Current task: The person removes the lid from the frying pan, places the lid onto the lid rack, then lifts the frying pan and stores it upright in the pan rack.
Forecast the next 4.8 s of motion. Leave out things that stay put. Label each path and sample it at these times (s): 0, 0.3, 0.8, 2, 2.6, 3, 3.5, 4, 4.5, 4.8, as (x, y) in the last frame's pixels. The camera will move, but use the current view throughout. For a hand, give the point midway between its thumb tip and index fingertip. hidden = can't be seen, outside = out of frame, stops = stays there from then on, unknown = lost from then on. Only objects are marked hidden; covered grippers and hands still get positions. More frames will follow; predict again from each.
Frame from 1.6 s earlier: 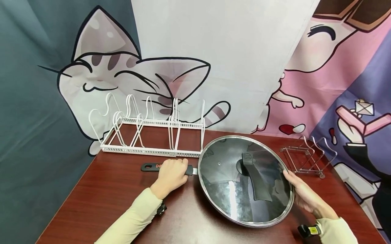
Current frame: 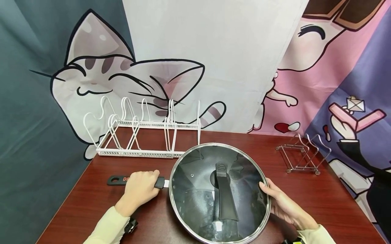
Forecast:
right hand: (260, 183) (259, 183) (259, 177) (227, 166) (220, 168) (220, 169) (222, 170) (221, 173) stops

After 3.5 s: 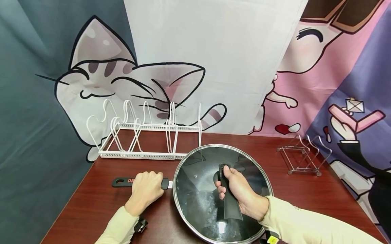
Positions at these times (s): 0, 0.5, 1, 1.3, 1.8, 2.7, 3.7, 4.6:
glass lid with black handle: (223, 192) (223, 193) (223, 193) (223, 193) (225, 192) (231, 188) (240, 178) (241, 174)
right hand: (223, 171) (222, 173) (222, 175) (222, 175) (223, 174) (230, 167) (231, 160) (225, 165)

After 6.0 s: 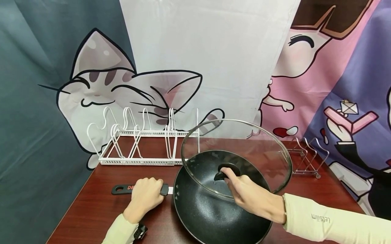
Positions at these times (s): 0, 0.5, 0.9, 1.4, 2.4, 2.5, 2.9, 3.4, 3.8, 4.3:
glass lid with black handle: (236, 161) (237, 159) (237, 158) (240, 146) (249, 131) (250, 130) (253, 122) (265, 108) (268, 107) (276, 105)
right hand: (224, 180) (224, 179) (224, 177) (225, 166) (232, 149) (232, 147) (234, 138) (242, 125) (246, 122) (252, 119)

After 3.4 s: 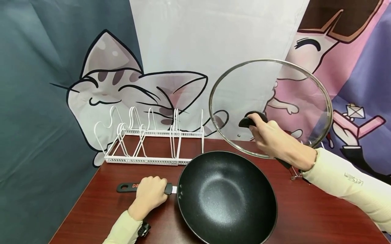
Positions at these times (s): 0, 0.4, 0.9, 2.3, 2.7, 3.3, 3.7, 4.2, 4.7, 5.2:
glass lid with black handle: (271, 109) (273, 108) (281, 107) (327, 107) (333, 109) (339, 113) (335, 115) (332, 116) (329, 125) (328, 128)
right hand: (248, 126) (251, 123) (257, 120) (306, 118) (311, 116) (315, 120) (310, 122) (309, 123) (305, 131) (304, 134)

